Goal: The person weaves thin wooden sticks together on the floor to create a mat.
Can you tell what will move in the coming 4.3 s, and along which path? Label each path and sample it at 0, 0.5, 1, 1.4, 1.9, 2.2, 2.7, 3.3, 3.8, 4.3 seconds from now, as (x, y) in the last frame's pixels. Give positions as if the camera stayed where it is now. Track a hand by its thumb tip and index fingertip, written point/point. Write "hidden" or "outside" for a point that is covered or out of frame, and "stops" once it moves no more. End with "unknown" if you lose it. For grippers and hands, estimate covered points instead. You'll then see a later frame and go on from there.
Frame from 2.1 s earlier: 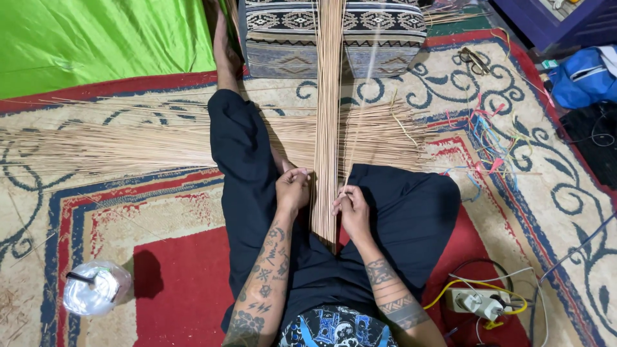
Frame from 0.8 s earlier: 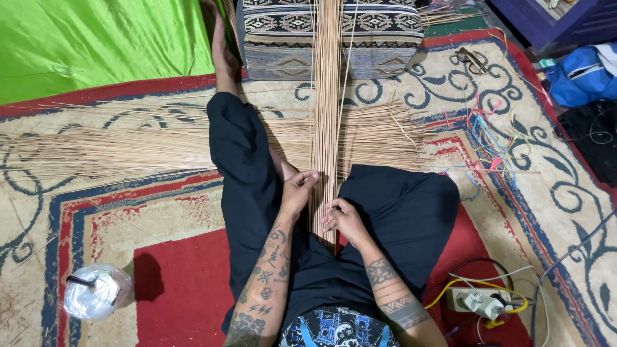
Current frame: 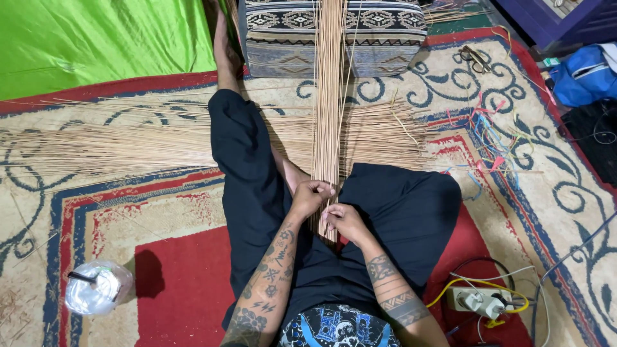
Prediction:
left hand: (333, 192)/(333, 188) (326, 186)/(325, 181) (329, 204)/(330, 199) (323, 198)/(324, 197) (294, 152)/(297, 151) (296, 158)/(299, 152) (296, 153)/(293, 136) (304, 165)/(307, 164) (305, 165)/(306, 158) (306, 165)/(305, 153)
right hand: (324, 216)/(322, 213) (322, 230)/(324, 224) (330, 170)/(329, 166) (323, 173)/(326, 171) (345, 154)/(341, 152) (346, 162)/(346, 160) (390, 149)/(391, 147) (369, 166)/(367, 164) (364, 167)/(363, 165) (383, 169)/(384, 170)

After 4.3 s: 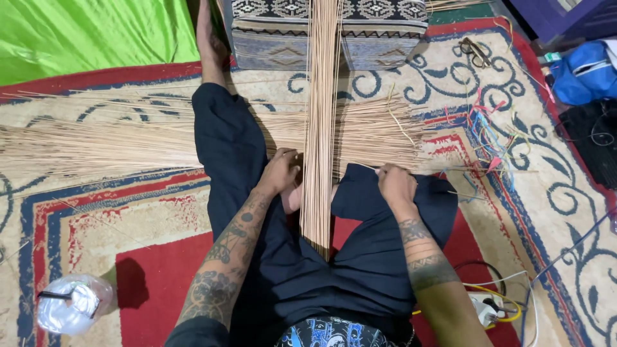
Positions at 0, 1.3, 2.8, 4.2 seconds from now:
thin wooden stick: (284, 151) (324, 145) (349, 157) (354, 163)
left hand: (299, 167)/(298, 154) (240, 104)/(256, 99) (306, 152)/(304, 144) (278, 152)/(282, 145)
right hand: (380, 172)/(380, 173) (400, 183)/(396, 179) (332, 148)/(323, 150) (335, 155)/(333, 143)

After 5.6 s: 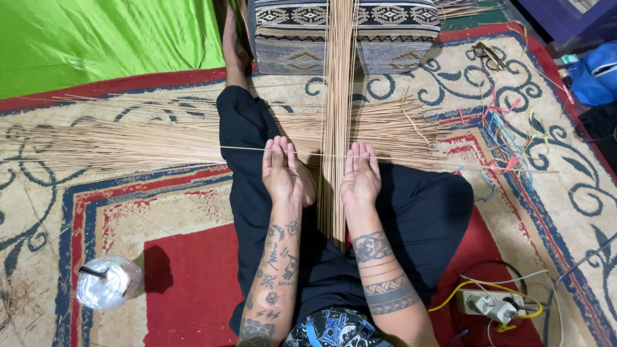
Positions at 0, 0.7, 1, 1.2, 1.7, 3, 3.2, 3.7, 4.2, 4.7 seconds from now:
left hand: (277, 149)/(272, 142) (333, 149)/(331, 138) (290, 146)/(287, 145) (307, 146)/(303, 140) (306, 144)/(304, 139) (316, 146)/(316, 141) (311, 145)/(306, 141) (329, 149)/(324, 144) (290, 146)/(284, 139) (324, 147)/(316, 144)
right hand: (366, 154)/(368, 144) (366, 148)/(361, 148) (372, 147)/(371, 143) (364, 146)/(363, 152) (366, 145)/(366, 147) (360, 148)/(363, 145) (366, 147)/(364, 149) (365, 145)/(362, 145) (378, 146)/(370, 143) (356, 148)/(357, 143)

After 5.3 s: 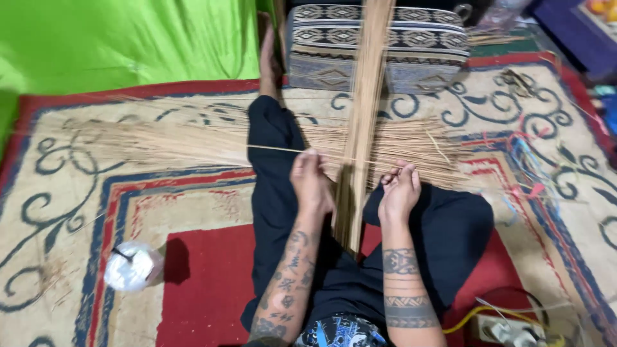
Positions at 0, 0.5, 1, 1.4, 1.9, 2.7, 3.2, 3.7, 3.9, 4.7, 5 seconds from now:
thin wooden stick: (395, 166) (400, 173) (409, 171) (437, 180) (430, 177) (401, 169) (403, 168) (420, 175) (401, 171) stops
left hand: (314, 152)/(312, 152) (299, 151)/(300, 146) (304, 150)/(304, 144) (337, 156)/(336, 151) (326, 155)/(323, 151) (350, 161)/(354, 150) (304, 152)/(303, 149) (323, 152)/(324, 143) (334, 154)/(335, 151) (335, 158)/(336, 152) (313, 155)/(318, 150)
right hand: (413, 163)/(400, 162) (437, 174)/(424, 174) (403, 163)/(395, 163) (372, 162)/(363, 160) (373, 163)/(365, 159) (381, 161)/(374, 158) (385, 161)/(377, 157) (387, 162)/(377, 158) (382, 163)/(372, 161) (382, 162)/(373, 160) (401, 163)/(391, 160)

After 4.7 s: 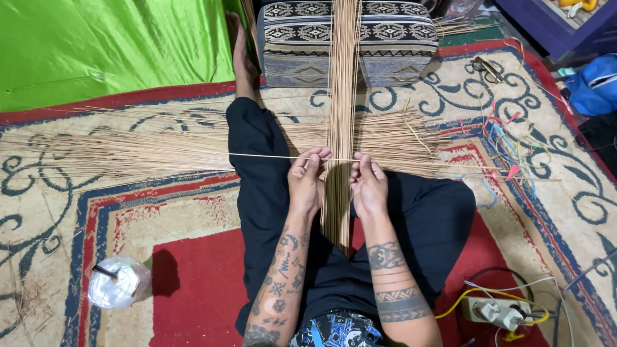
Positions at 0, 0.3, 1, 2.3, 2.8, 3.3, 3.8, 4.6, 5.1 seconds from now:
thin wooden stick: (380, 162) (383, 161) (384, 164) (358, 106) (353, 109) (353, 110) hidden hidden hidden
left hand: (317, 154)/(319, 147) (296, 152)/(301, 147) (310, 154)/(311, 149) (352, 168)/(355, 163) (342, 183)/(339, 184) (343, 185)/(335, 190) (311, 162)/(312, 156) (303, 154)/(306, 157) (306, 154)/(307, 154)
right hand: (365, 154)/(356, 153) (383, 154)/(373, 152) (375, 155)/(368, 155) (340, 240)/(340, 237) (357, 196)/(355, 193) (363, 166)/(362, 162) (374, 160)/(372, 157) (397, 155)/(392, 152) (408, 157)/(402, 156)

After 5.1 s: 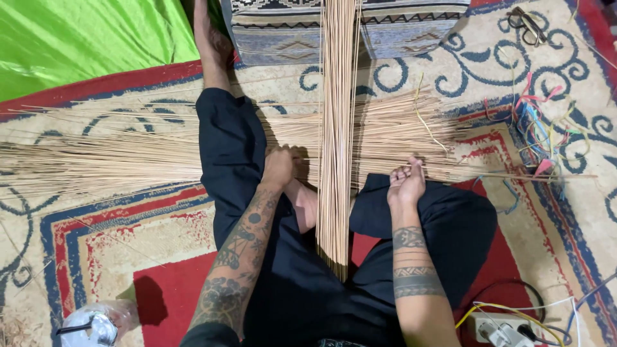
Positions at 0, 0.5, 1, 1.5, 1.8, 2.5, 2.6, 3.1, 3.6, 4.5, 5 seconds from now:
thin wooden stick: (362, 164) (435, 184) (556, 261) (385, 171) (397, 186) (414, 220) (419, 226) (446, 217) (388, 208) (410, 219) (391, 221)
left hand: (295, 159)/(297, 157) (295, 160)/(296, 156) (298, 171)/(301, 165) (286, 144)/(297, 132) (268, 164)/(272, 155) (266, 199)/(268, 184) (259, 204)/(261, 188) (300, 195)/(301, 181) (273, 193)/(280, 177) (317, 213)/(326, 200) (331, 217)/(338, 209)
right hand: (417, 159)/(411, 157) (448, 180)/(434, 176) (593, 279)/(568, 257) (482, 194)/(468, 194) (470, 189)/(452, 188) (411, 198)/(398, 198) (414, 199)/(401, 199) (377, 194)/(363, 190) (393, 195)/(379, 194) (382, 204)/(369, 201) (367, 208)/(356, 206)

